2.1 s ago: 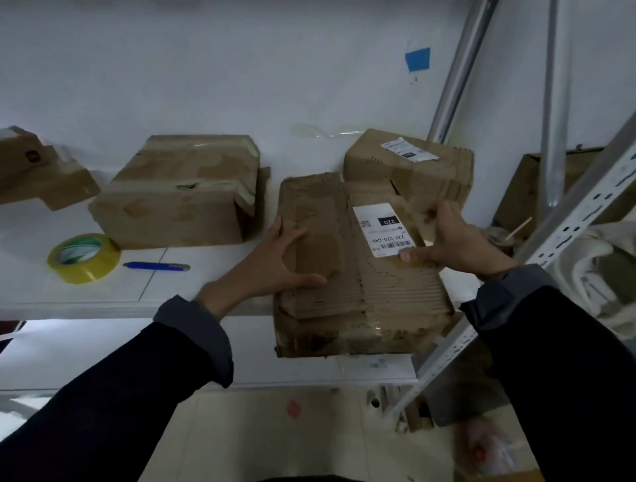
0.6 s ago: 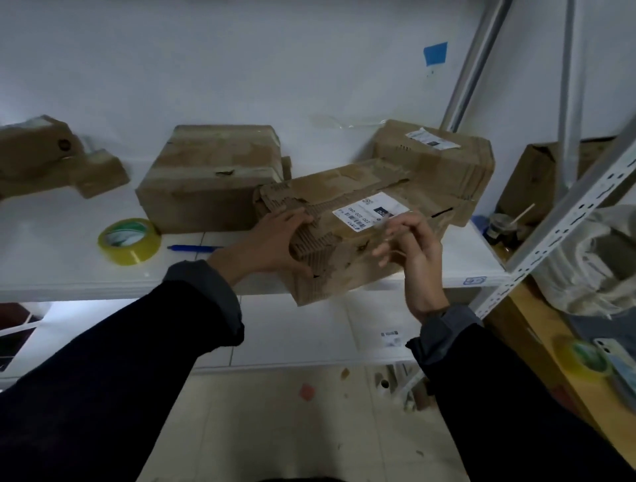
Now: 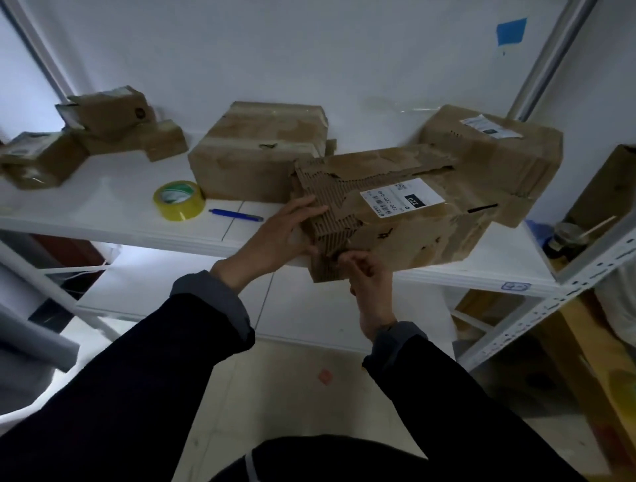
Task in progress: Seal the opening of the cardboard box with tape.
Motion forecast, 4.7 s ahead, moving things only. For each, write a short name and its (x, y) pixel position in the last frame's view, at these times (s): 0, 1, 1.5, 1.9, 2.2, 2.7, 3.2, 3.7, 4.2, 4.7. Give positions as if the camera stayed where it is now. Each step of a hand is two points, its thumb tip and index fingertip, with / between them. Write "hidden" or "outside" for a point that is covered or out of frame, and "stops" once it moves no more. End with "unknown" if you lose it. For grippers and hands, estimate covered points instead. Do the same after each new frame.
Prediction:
worn cardboard box with white label: (393, 211) (390, 212) (391, 212) (390, 211) (390, 211) (390, 210) (389, 210) (388, 209) (385, 209) (383, 219)
left hand: (318, 249)/(323, 206) (342, 251)/(326, 213) (342, 248)/(324, 215) (343, 251)/(324, 213) (343, 255)/(324, 216) (338, 242)/(323, 214) (334, 248)/(322, 215) (340, 268)/(320, 212) (342, 251)/(323, 209) (338, 253)/(321, 210)
right hand: (342, 260)/(341, 262) (336, 262)/(338, 265) (332, 271)/(360, 273) (330, 269)/(357, 272) (331, 270)/(355, 276) (338, 257)/(369, 258) (353, 249)/(370, 257) (349, 263)/(375, 251) (384, 231)/(408, 210) (497, 214)/(494, 218)

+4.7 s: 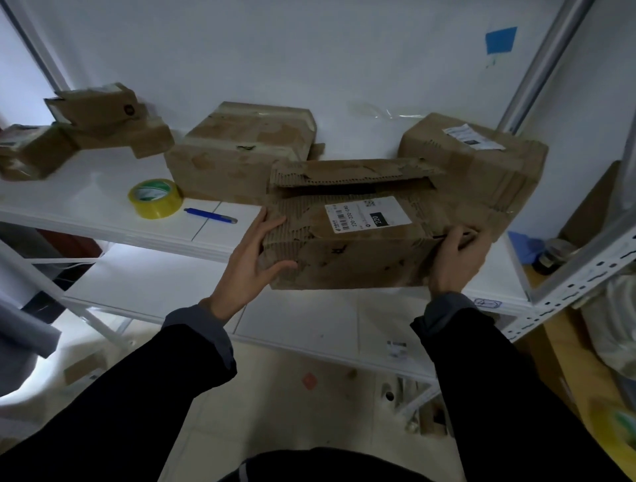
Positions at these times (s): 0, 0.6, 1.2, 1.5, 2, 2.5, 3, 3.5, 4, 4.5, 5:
worn cardboard box with white label: (360, 227) (388, 236) (357, 217) (340, 212) (340, 213) (357, 212) stops
yellow tape roll: (155, 198) (155, 198) (155, 198) (155, 198) (155, 198) (155, 198) (149, 197) (128, 212) (192, 217) (211, 244) (205, 268)
left hand: (295, 260)/(281, 216) (310, 261)/(307, 215) (283, 232)/(281, 194) (270, 229)/(266, 190) (275, 236)/(264, 190) (211, 238)/(206, 213) (112, 230)/(114, 231) (80, 191)/(70, 184) (161, 194)/(163, 193) (194, 209)/(190, 209) (180, 202)/(174, 198)
right hand: (460, 229)/(460, 232) (488, 251)/(492, 240) (442, 224)/(450, 221) (417, 209)/(426, 210) (403, 217)/(433, 210) (210, 187)/(212, 180) (157, 212)/(151, 193) (131, 224)/(131, 215) (199, 225)/(203, 218) (195, 236)/(208, 238) (190, 244)/(197, 255)

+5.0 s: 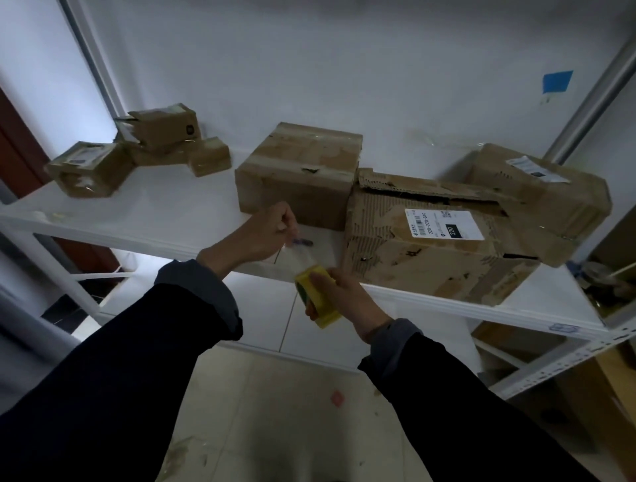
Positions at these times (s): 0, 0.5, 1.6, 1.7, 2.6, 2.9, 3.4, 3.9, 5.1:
yellow tape roll: (318, 295) (305, 288) (267, 231) (259, 230) (256, 227) (252, 224) (259, 229) stops
blue pen-style cutter: (301, 241) (301, 241) hidden hidden (291, 224) (287, 201) (282, 226) (271, 198) (263, 207)
left hand: (299, 232)/(293, 228) (294, 238)/(294, 212) (274, 216)/(281, 171) (268, 217)/(272, 172) (255, 226)/(259, 173) (254, 220)/(250, 169) (260, 220)/(255, 172) stops
right hand: (312, 273)/(310, 282) (299, 265)/(296, 275) (263, 217)/(258, 222) (258, 219)/(253, 221) (294, 230)/(292, 221) (268, 206)/(274, 205) (259, 224)/(258, 225) (273, 192)/(271, 189) (265, 196)/(261, 194)

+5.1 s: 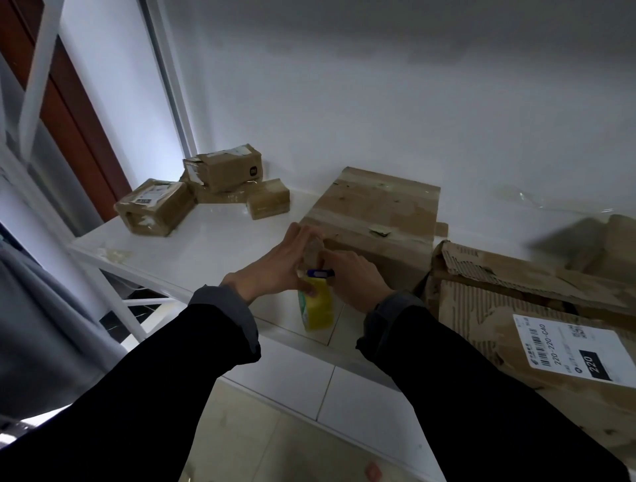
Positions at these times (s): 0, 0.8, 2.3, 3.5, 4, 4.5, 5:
blue pen-style cutter: (321, 273) (337, 302) (313, 271) (323, 267) (339, 293) hidden hidden
left hand: (318, 292)/(323, 241) (298, 254)/(319, 241) (314, 284)/(324, 231) (313, 289)/(324, 230) (315, 291)/(324, 233) (315, 289)/(326, 235) (310, 276)/(321, 233)
right hand: (326, 268)/(322, 265) (313, 297)/(317, 309) (320, 270)/(315, 268) (326, 260)/(326, 256) (351, 295)/(346, 297) (298, 282)/(291, 277) (298, 275)/(295, 276)

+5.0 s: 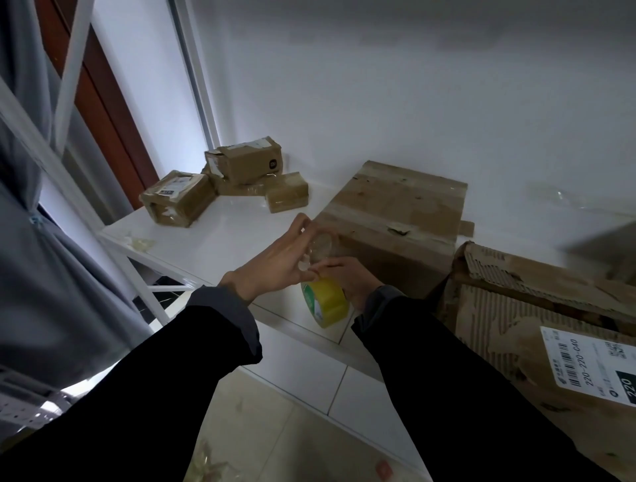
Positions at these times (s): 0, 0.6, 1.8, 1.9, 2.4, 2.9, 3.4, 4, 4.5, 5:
yellow tape roll: (325, 301) (327, 304) (328, 304) (328, 305) (336, 302) (334, 303) (318, 298) (314, 292) (328, 290) (328, 290)
strip of clear tape: hidden hidden hidden hidden hidden hidden (298, 250) (296, 245) (373, 265) (525, 298)
left hand: (322, 273)/(335, 230) (306, 257)/(296, 213) (326, 275)/(328, 226) (323, 275)/(328, 228) (333, 278)/(355, 232) (327, 277)/(328, 222) (301, 276)/(278, 216) (262, 234)/(266, 222) (360, 262)/(358, 238) (514, 304)/(486, 251)
right hand: (312, 272)/(309, 272) (321, 274)/(318, 277) (322, 300)/(324, 276) (323, 302)/(334, 264) (332, 295)/(344, 276) (335, 304)/(347, 297) (322, 304)/(333, 287) (313, 277)/(314, 278) (379, 287)/(385, 285) (567, 323)/(561, 327)

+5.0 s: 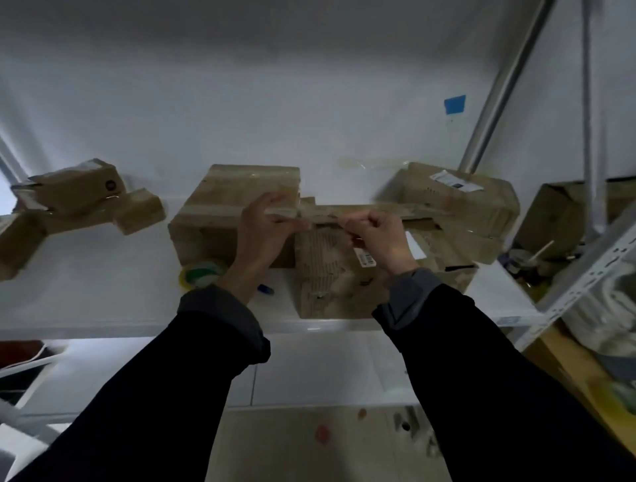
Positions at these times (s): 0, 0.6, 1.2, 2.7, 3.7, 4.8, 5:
worn cardboard box with white label: (378, 260) (373, 260) (365, 262) stops
strip of clear tape: (320, 216) (436, 222) (434, 226) (437, 237) (429, 238) (438, 243) (442, 244)
left hand: (314, 220)/(293, 195) (436, 271)/(425, 231) (444, 271)/(410, 215) (443, 266)/(414, 220) (440, 266)/(415, 224) (441, 270)/(417, 230) (442, 271)/(416, 231)
right hand: (344, 222)/(341, 224) (451, 219)/(461, 206) (440, 236)/(442, 225) (435, 244)/(434, 230) (428, 249)/(419, 222) (442, 245)/(426, 238) (447, 255)/(430, 246)

